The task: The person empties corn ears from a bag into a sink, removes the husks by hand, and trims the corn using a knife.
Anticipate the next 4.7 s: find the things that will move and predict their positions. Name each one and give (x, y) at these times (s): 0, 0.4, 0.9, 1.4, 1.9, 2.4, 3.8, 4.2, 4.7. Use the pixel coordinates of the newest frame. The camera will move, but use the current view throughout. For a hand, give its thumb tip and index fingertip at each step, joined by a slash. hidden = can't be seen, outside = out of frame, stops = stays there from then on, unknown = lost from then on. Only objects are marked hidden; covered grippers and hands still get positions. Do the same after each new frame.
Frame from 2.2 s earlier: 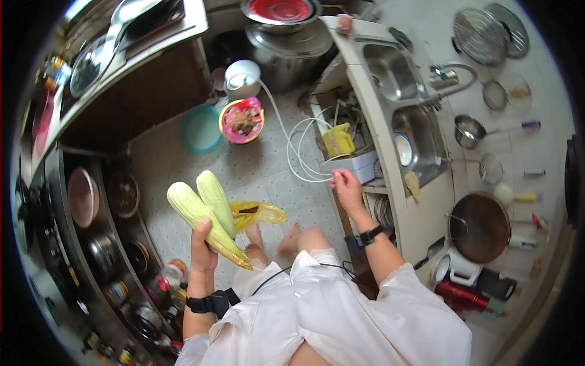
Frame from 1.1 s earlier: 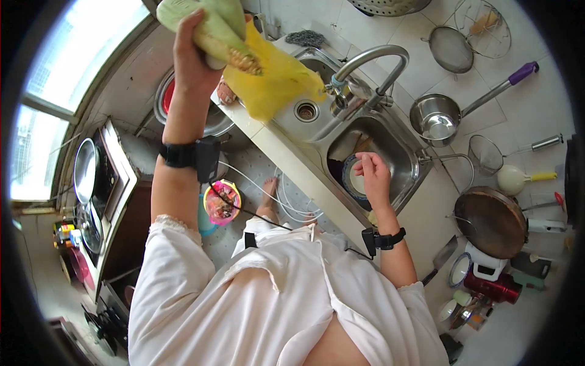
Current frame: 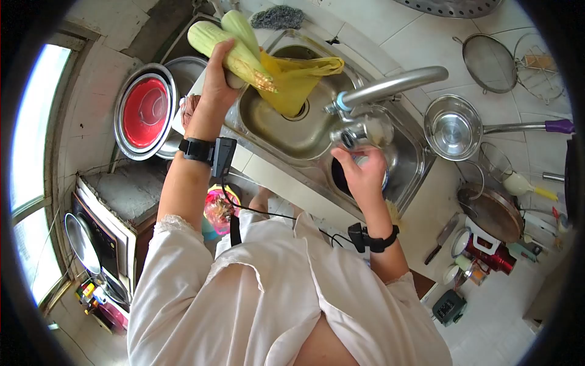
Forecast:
large corn ear in husk: (231, 56) (222, 85) (197, 150) (202, 142) (253, 114) (295, 82) stops
short pale green ear: (240, 33) (231, 54) (204, 118) (211, 112) (272, 97) stops
yellow plastic bag: (292, 81) (278, 91) (244, 120) (234, 115) (277, 121) (273, 111) (303, 118) (323, 127) (347, 148)
white egg: (235, 81) (222, 109) (229, 119) (236, 129) (241, 137) hidden hidden hidden (317, 184)
curved steel faucet with filter: (367, 114) (353, 75) (348, 77) stops
left hand: (228, 40)/(249, 40) (216, 69)/(241, 64) (178, 141)/(197, 115) (184, 130)/(195, 103) (235, 96)/(256, 97) (248, 103)/(245, 96) (229, 152)/(232, 142) (275, 162)/(279, 151) (336, 150)/(354, 164)
right hand: (334, 151)/(348, 140) (310, 121)/(322, 115) (279, 93)/(289, 76) (281, 134)/(289, 126) (329, 124)/(330, 129) (292, 132)/(287, 126) (326, 116)/(330, 105) (355, 128)/(357, 114) (362, 163)/(362, 142)

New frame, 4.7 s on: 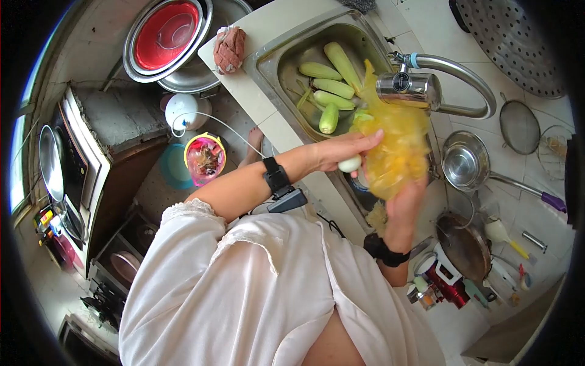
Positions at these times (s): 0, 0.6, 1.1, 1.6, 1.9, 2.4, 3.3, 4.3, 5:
yellow plastic bag: (395, 142) (330, 125) (328, 62) outside outside outside stops
white egg: (349, 164) (315, 130) (284, 104) (286, 75) (288, 60) (289, 38) (358, 58) (355, 60) (356, 66)
left hand: (385, 139)/(388, 158) (316, 125)/(314, 130) (316, 81)/(314, 84) outside (328, 3)/outside (302, 9)/(310, 18) (363, 51)/(369, 56) (365, 56)/(371, 67) (352, 56)/(367, 67)
right hand: (403, 160)/(407, 141) (337, 123)/(335, 107) (313, 102)/(319, 85) (346, 122)/(353, 108) (376, 137)/(380, 128) (438, 97)/(432, 98) (436, 97)/(429, 101) (435, 98)/(429, 102) (383, 83)/(385, 79)

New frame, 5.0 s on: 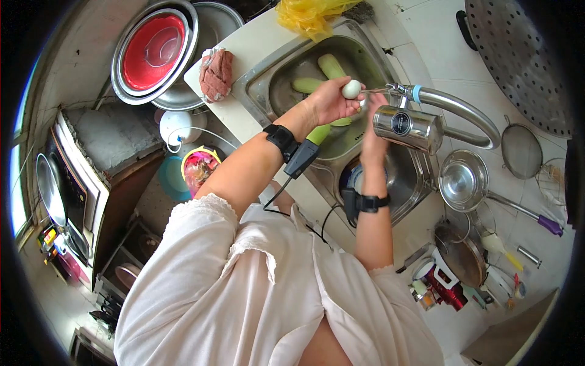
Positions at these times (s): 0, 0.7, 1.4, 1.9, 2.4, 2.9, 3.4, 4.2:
white egg: (352, 89) (345, 88) (337, 87) (331, 88) (336, 84) (332, 83) hidden hidden
left hand: (348, 78)/(363, 90) (353, 78)/(365, 81) (356, 99)/(355, 81) (348, 98)/(348, 80) (351, 88)/(353, 80) (357, 86)/(357, 85) (382, 75)/(376, 95) (370, 96)/(370, 96)
right hand: (381, 110)/(383, 103) (362, 76)/(357, 68) (359, 78)/(351, 70) (344, 89)/(347, 70) (364, 84)/(353, 71) (342, 101)/(360, 82) (314, 164)/(317, 153) (321, 157)/(325, 149)

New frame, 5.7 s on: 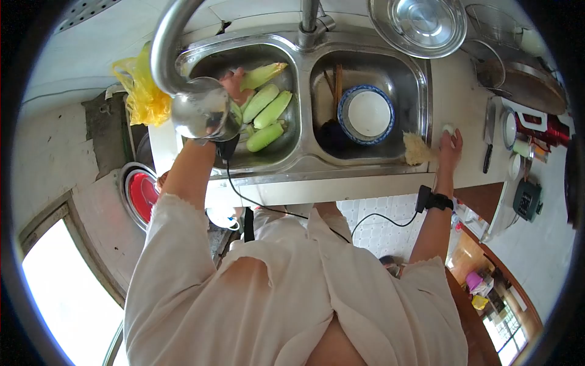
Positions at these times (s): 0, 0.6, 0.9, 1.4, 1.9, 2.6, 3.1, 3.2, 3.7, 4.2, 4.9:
large corn ear in husk: (259, 77) (215, 98) (210, 125) (191, 126) (200, 136) (210, 138) (204, 136) (203, 140) (198, 143) (208, 137) (204, 148)
white egg: (449, 131) hidden hidden hidden (397, 166) stops
curved steel faucet with filter: (197, 87) (220, 85) (233, 81) stops
left hand: (250, 97)/(243, 76) (216, 101)/(233, 94) (216, 112)/(232, 108) (205, 115)/(215, 102) (214, 124)/(223, 111) (221, 128)/(231, 120) (213, 117)/(223, 112) (204, 118)/(225, 114) (206, 123)/(224, 128) (207, 122)/(225, 126) (202, 116)/(226, 113)
right hand: (446, 131)/(455, 128) (217, 116)/(226, 104) (215, 109)/(235, 113) (219, 113)/(222, 112) (201, 94)/(214, 95) (222, 96)/(233, 100) (218, 106)/(225, 108) (220, 106)/(228, 107) (202, 104)/(219, 111) (229, 92)/(237, 103) (259, 91)/(261, 96)

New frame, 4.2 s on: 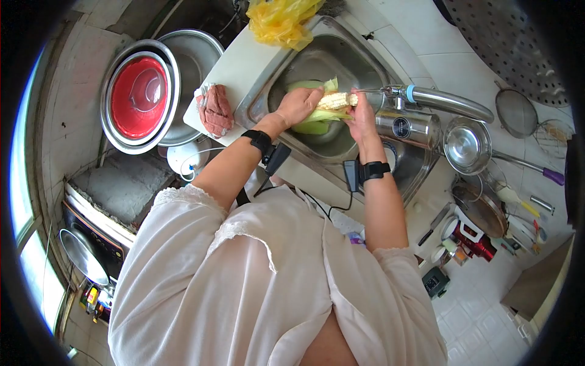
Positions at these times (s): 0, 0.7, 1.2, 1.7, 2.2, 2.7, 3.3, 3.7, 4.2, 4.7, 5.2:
large corn ear in husk: (324, 104) (317, 108) (316, 110) (321, 110) (320, 113) (325, 116) (319, 116) (309, 116) (325, 103) (345, 103) (347, 95)
left hand: (323, 89)/(318, 101) (318, 80)/(333, 95) (316, 89)/(331, 98) (314, 88)/(324, 99) (318, 91)/(318, 104) (333, 105)/(331, 102) (326, 103)/(326, 102) (313, 101)/(318, 106) (321, 98)/(324, 94) (301, 88)/(306, 83) (305, 89)/(308, 83)
right hand: (354, 88)/(344, 97) (374, 110)/(370, 112) (339, 95)/(341, 96) (344, 104)/(344, 105) (323, 100)/(332, 102) (351, 80)/(346, 88) (326, 90)/(331, 93) (362, 68)/(361, 71) (323, 94)/(328, 96) (353, 91)/(352, 94) (356, 85)/(354, 80)

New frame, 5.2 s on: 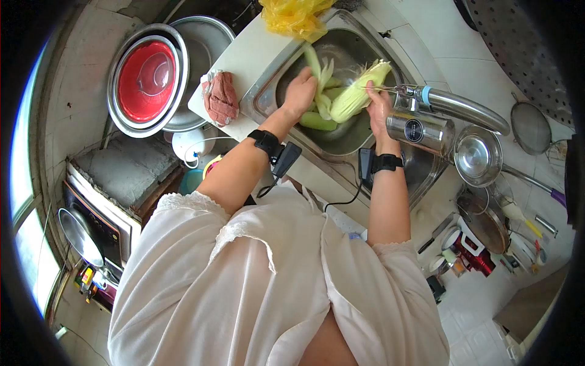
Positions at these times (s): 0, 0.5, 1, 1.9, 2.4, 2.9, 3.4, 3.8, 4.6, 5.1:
large corn ear in husk: (359, 92) (358, 85) (355, 83) (354, 82) (352, 91) (346, 89) (343, 87) (337, 86) (328, 81) (324, 80)
left hand: (315, 83)/(319, 76) (321, 88)/(327, 87) (354, 91)/(348, 83) (343, 81)/(341, 80) (351, 78)/(345, 77) (342, 76)/(337, 75) (340, 65)/(334, 61) (340, 83)/(341, 78) (333, 67)/(341, 72) (339, 71)/(342, 73)
right hand: (370, 83)/(368, 78) (350, 84)/(347, 80) (363, 86)/(353, 82) (365, 88)/(356, 79) (363, 91)/(345, 86) (361, 91)/(345, 85) (355, 86)/(344, 82) (356, 89)/(357, 85) (339, 92)/(345, 87) (344, 93)/(352, 88)

